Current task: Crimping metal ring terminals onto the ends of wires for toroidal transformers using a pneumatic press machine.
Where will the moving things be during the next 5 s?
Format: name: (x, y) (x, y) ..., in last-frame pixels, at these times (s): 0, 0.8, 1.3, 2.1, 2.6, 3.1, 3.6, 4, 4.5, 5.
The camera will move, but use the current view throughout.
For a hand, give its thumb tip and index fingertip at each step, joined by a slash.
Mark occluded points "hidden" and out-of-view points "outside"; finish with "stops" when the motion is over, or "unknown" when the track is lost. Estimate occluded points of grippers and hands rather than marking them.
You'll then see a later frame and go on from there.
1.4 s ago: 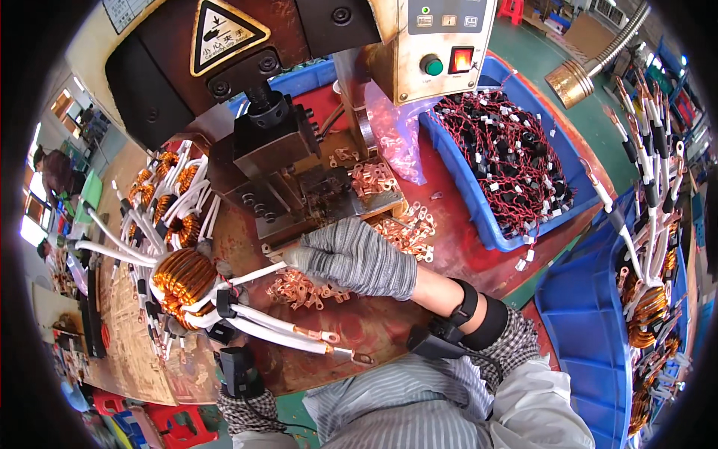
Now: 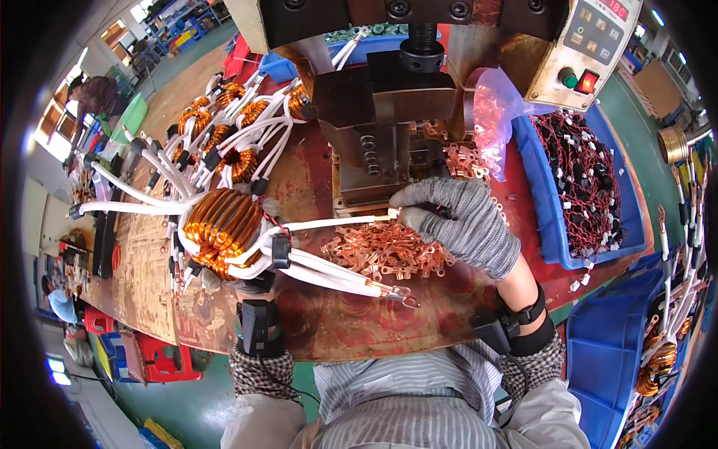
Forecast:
copper toroidal transformer with white leads: (222, 231) (229, 226) (245, 209) (238, 205) (247, 197) (280, 223) (263, 199) hidden hidden (681, 330)
copper ring terminal: (393, 213) (389, 210) (401, 177) (398, 162) (413, 179) (429, 198) hidden hidden hidden hidden
left hand: (222, 230)/(251, 202) (233, 228)/(262, 206) (220, 255)/(247, 192) (224, 251)/(242, 183) (231, 242)/(246, 172) (271, 253)/(297, 201) (303, 243)/(308, 191) (394, 398)/(444, 301) (280, 296)/(290, 247) (246, 217)/(245, 186)
right hand: (410, 218)/(403, 206) (407, 212)/(398, 201) (422, 170)/(414, 161) (413, 161)/(411, 152) (458, 142)/(456, 135) (369, 330)/(353, 306) (263, 340)/(230, 302) unknown

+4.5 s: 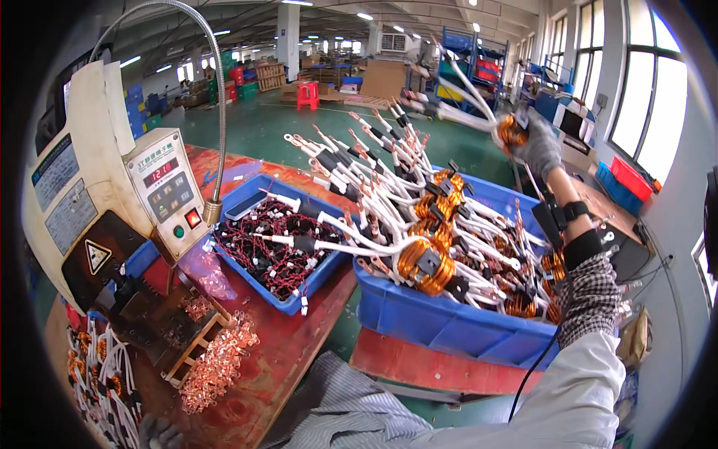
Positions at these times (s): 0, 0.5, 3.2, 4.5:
copper toroidal transformer with white leads: (514, 131) (492, 195) hidden hidden
copper toroidal transformer with white leads: (115, 325) (115, 325) (115, 325) (71, 305)
left hand: (169, 432)/(155, 405) (143, 417)/(130, 399) (177, 425)/(162, 412) (65, 326)/(65, 312)
right hand: (509, 145)/(520, 115) (493, 201)/(506, 182) unknown

